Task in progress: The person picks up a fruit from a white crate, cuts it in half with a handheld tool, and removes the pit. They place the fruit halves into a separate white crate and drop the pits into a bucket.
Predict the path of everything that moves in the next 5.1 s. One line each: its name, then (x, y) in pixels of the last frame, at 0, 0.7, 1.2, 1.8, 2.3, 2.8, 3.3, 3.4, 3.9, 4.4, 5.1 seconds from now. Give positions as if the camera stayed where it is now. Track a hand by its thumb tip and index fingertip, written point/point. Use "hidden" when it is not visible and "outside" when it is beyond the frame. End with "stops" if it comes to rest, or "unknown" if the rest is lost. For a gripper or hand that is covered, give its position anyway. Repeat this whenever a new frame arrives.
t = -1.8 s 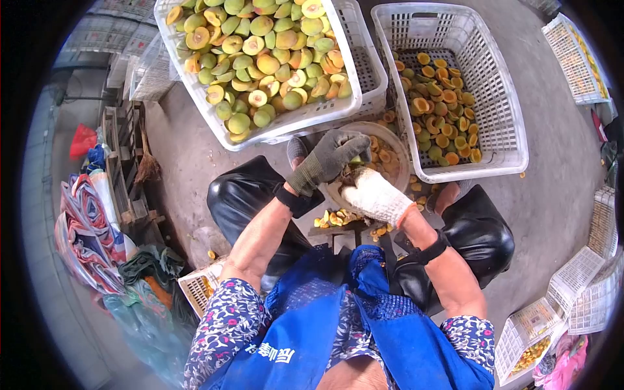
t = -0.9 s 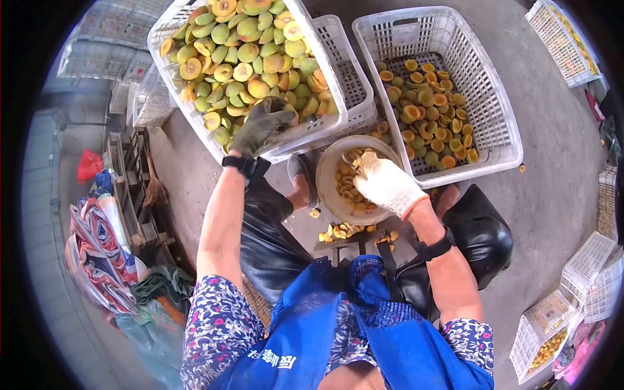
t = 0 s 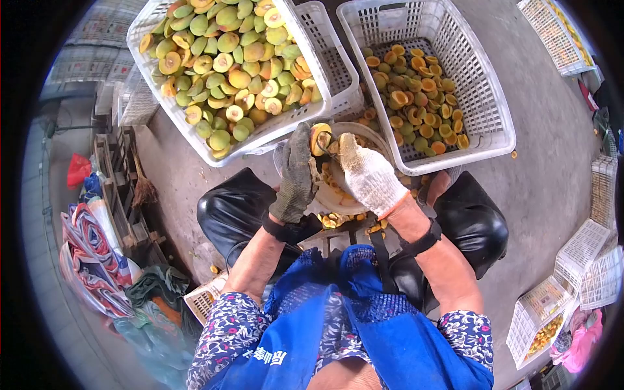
metal pitting tool: (331, 147) (328, 175) (359, 174) (338, 158) (329, 138) (336, 141) (333, 167) (329, 172) (351, 170) (328, 150) (323, 146)
green peach half: (320, 138) (321, 162) (315, 99) hidden hidden hidden hidden hidden hidden hidden hidden
green peach half: hidden hidden hidden hidden (313, 126) (323, 133) (326, 153) (326, 157) (347, 68) hidden hidden
left hand: (312, 138)/(316, 126) (299, 134)/(329, 146) (277, 84)/(306, 81) (270, 109)/(273, 99) (311, 134)/(312, 116) (311, 131)/(330, 117) (319, 126)/(341, 147) (315, 127)/(335, 150) (298, 83)/(294, 72) (248, 122)/(240, 113) (301, 139)/(308, 120)
right hand: (344, 167)/(343, 137) (339, 198)/(341, 191) (363, 182)/(370, 177) (350, 178)/(348, 171) (346, 163)/(337, 152) (344, 172)/(345, 146) (338, 193)/(339, 184) (320, 193)/(328, 195) (360, 179)/(364, 173) (335, 179)/(334, 165) (331, 178)/(327, 165)

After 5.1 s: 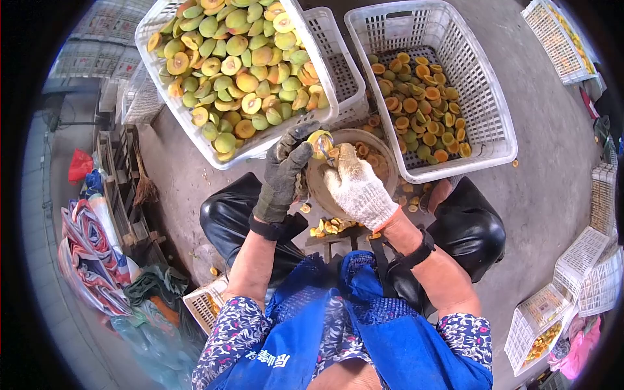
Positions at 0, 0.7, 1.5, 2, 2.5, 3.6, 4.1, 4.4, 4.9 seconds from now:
metal pitting tool: (330, 152) (321, 172) (349, 177) (334, 164) (329, 146) (335, 164) (336, 168) (333, 173) (334, 179)
green peach half: (320, 143) (315, 162) (323, 99) hidden hidden hidden hidden hidden hidden
green peach half: hidden hidden hidden hidden (313, 137) (325, 154) (328, 158) (327, 164) (386, 82)
left hand: (310, 145)/(316, 127) (294, 138)/(321, 152) (271, 91)/(293, 91) (264, 120)/(250, 107) (305, 146)/(312, 117) (310, 131)/(338, 142) (316, 122)/(340, 147) (307, 129)/(328, 154) (282, 102)/(270, 101)
right hand: (337, 185)/(333, 171) (324, 196)/(323, 190) (355, 189)/(361, 181) (348, 189)/(344, 182) (338, 178)/(332, 163) (331, 184)/(331, 185) (331, 183)/(333, 187) (335, 187)/(334, 191) (342, 197)/(344, 188)

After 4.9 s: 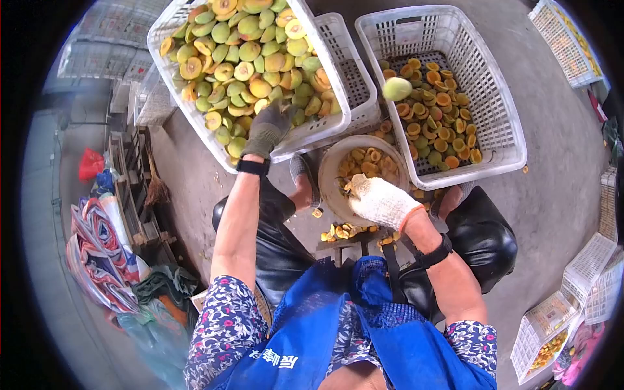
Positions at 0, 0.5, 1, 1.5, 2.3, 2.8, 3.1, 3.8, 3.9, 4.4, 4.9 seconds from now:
metal pitting tool: (346, 185) (347, 152) (354, 150) (350, 166) (361, 194) (345, 185) (341, 178) (338, 165) (337, 169) (339, 179) (337, 197)
green peach half: hidden (292, 125) (346, 141) (345, 154) (305, 154) hidden hidden hidden hidden hidden hidden
green peach half: hidden hidden hidden hidden hidden hidden (237, 135) (324, 157) (325, 160) (331, 168) (339, 182)
peach pit: hidden hidden hidden hidden (356, 187) (339, 178) hidden hidden hidden hidden hidden
left hand: (295, 108)/(283, 107) (282, 122)/(290, 112) (344, 151)/(338, 130) (325, 136)/(350, 139) (285, 137)/(303, 140) (238, 148)/(244, 139) (242, 146)/(245, 124) (321, 167)/(329, 140) (320, 166)/(327, 142) (312, 145)/(338, 148) (333, 152)/(356, 170)
right hand: (353, 203)/(356, 194) (356, 182)/(350, 169) (355, 179)/(356, 168) (352, 189)/(348, 176) (364, 203)/(360, 196) (354, 204)/(356, 200) (348, 196)/(350, 194) (343, 193)/(341, 181) (343, 194)/(340, 182) (345, 199)/(346, 192) (333, 216)/(339, 222)

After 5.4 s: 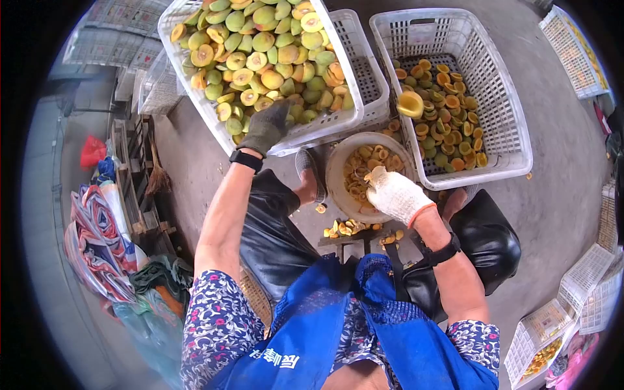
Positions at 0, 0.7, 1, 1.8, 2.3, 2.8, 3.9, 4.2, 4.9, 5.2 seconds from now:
metal pitting tool: (370, 179) (344, 164) (355, 162) (350, 177) (353, 188) (356, 177) (355, 164) (359, 173) (370, 190) (359, 191)
green peach half: hidden (337, 149) (345, 152) (346, 164) (338, 157) hidden hidden hidden hidden hidden
green peach half: hidden hidden hidden hidden hidden hidden (348, 155) (353, 163) (323, 141) (397, 92)
left hand: (291, 118)/(287, 103) (332, 141)/(340, 129) (333, 143)/(348, 136) (329, 135)/(351, 150) (318, 124)/(342, 142) (289, 123)/(289, 108) (331, 142)/(350, 140) (339, 139)/(362, 150) (302, 118)/(331, 127) (315, 112)/(312, 103)
right hand: (373, 192)/(375, 186) (352, 191)/(350, 181) (363, 192)/(361, 179) (353, 197)/(355, 185) (352, 204)/(349, 198) (368, 198)/(369, 194) (363, 193)/(362, 183) (366, 200)/(364, 193) (375, 196)/(379, 198) (369, 201)/(368, 198)

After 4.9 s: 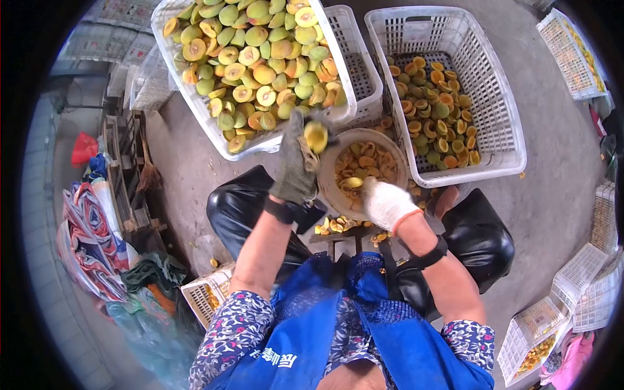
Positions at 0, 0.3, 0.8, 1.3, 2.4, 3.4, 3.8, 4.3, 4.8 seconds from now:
metal pitting tool: (362, 187) (351, 188) (354, 140) (359, 150) (343, 177) (347, 140) (362, 142) (349, 161) (359, 174)
green peach half: (315, 136) (391, 89) hidden hidden hidden hidden hidden hidden hidden
green peach half: hidden hidden (332, 123) (355, 136) (338, 170) hidden hidden hidden hidden
green peach half: hidden hidden hidden hidden hidden (320, 124) (354, 131) (346, 147) (312, 132)
left hand: (294, 113)/(324, 122) (307, 108)/(304, 98) (316, 115)/(332, 108) (342, 136)/(350, 121) (325, 131)/(339, 151) (317, 128)/(318, 111) (352, 143)/(344, 124) (329, 123)/(354, 138) (293, 113)/(320, 117)
right hand: (367, 193)/(371, 195) (361, 198)/(360, 194) (355, 176)/(345, 160) (363, 183)/(360, 171) (341, 197)/(340, 195) (352, 179)/(341, 161) (362, 173)/(361, 161) (352, 189)/(349, 178) (361, 194)/(362, 184)

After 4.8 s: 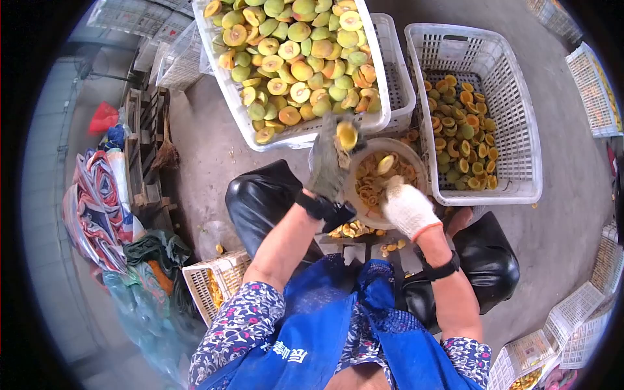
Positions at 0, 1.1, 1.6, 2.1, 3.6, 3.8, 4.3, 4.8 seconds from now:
metal pitting tool: (384, 183) (373, 159) (373, 165) (374, 166) (376, 188) (373, 192) (368, 197) (369, 189)
green peach half: hidden (359, 142) (368, 156) (374, 156) (375, 183) (372, 185) (321, 146) hidden
left hand: (331, 114)/(356, 121) (354, 144)/(360, 130) (348, 135)/(376, 137) (357, 139)/(381, 145) (381, 157)/(388, 175) (384, 164)/(386, 181) (311, 124)/(328, 123) (298, 99)/(303, 85)
right hand: (383, 202)/(385, 193) (366, 184)/(373, 167) (376, 196)/(373, 182) (376, 201)/(376, 186) (379, 208)/(380, 217) (373, 209)/(378, 212) (371, 210)/(374, 202) (382, 213)/(378, 206)

